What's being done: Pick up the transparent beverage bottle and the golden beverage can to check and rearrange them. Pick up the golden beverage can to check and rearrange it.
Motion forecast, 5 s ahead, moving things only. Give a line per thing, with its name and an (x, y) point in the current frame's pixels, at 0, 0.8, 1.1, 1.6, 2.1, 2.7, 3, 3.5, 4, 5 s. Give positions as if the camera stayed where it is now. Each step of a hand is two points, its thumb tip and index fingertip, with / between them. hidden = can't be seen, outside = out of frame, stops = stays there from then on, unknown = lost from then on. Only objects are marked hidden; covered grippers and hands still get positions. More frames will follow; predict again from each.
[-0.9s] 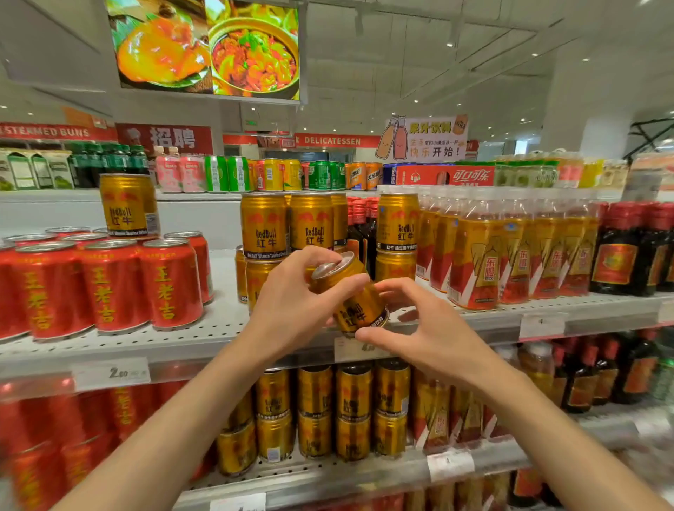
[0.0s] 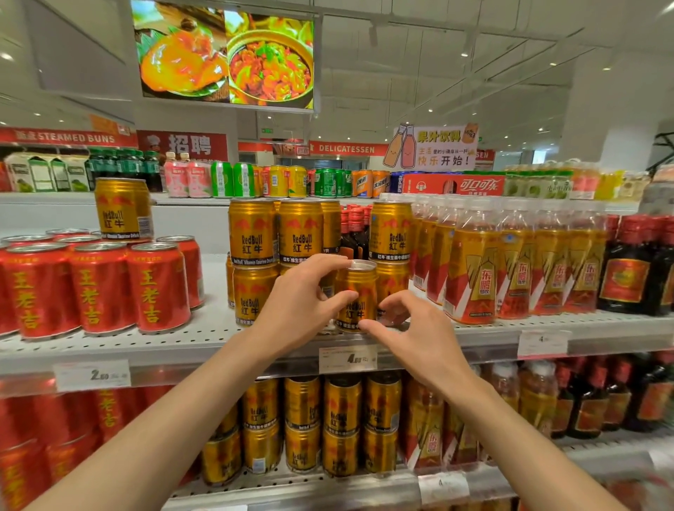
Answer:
golden Red Bull can: (356, 297) (352, 289) (352, 289) (353, 289) (345, 285) stops
golden Red Bull can: (124, 209) (124, 209) (124, 209) (124, 209) (124, 209) (124, 209) (124, 209) (124, 209) (124, 209) (99, 177)
left hand: (356, 289)/(353, 256) (356, 289)/(351, 250) (357, 290)/(355, 251) (355, 289)/(355, 251) (320, 382)/(312, 352) (186, 447)/(189, 412) (81, 424)/(86, 388) outside (42, 221)/(50, 196) (73, 198)/(84, 154)
right hand: (358, 321)/(377, 304) (376, 303)/(390, 296) (373, 301)/(412, 266) (372, 300)/(409, 268) (407, 396)/(412, 363) (283, 463)/(298, 429) (179, 442)/(205, 405) (111, 329)/(126, 305) (112, 207)/(130, 191) (86, 160)/(120, 153)

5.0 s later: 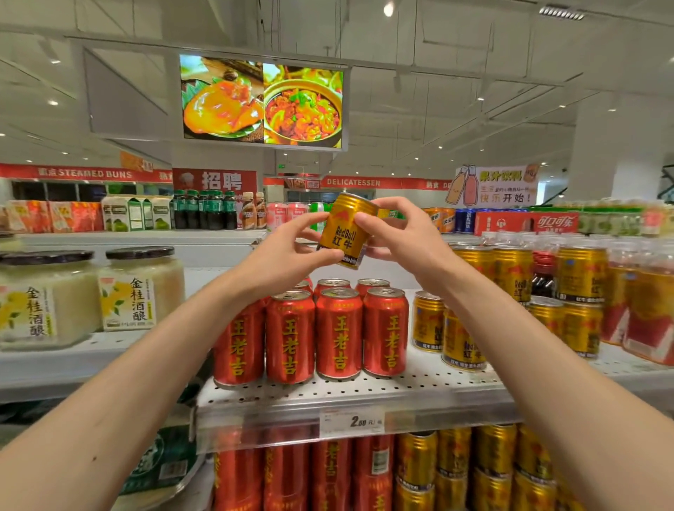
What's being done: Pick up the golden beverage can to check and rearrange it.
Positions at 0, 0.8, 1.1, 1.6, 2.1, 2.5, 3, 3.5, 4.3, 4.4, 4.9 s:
golden Red Bull can: (348, 229) (549, 386) (633, 388) (623, 348) (606, 287) (568, 280) (555, 276) (555, 276) (559, 277) stops
left hand: (344, 249)/(334, 208) (557, 426)/(527, 357) (655, 427)/(608, 362) (638, 379)/(596, 319) (572, 341)/(552, 314) (528, 341)/(524, 298) (525, 332)/(526, 279) (531, 328)/(529, 267) (529, 327)/(527, 266) (530, 327)/(527, 266) (530, 333)/(523, 278)
right hand: (358, 216)/(367, 207) (583, 376)/(575, 353) outside/(654, 355) (652, 343)/(627, 317) (616, 279)/(608, 252) (572, 275)/(565, 246) (554, 269)/(558, 229) (554, 273)/(554, 241) (563, 281)/(562, 239) (563, 280)/(562, 239) (612, 308)/(626, 280)

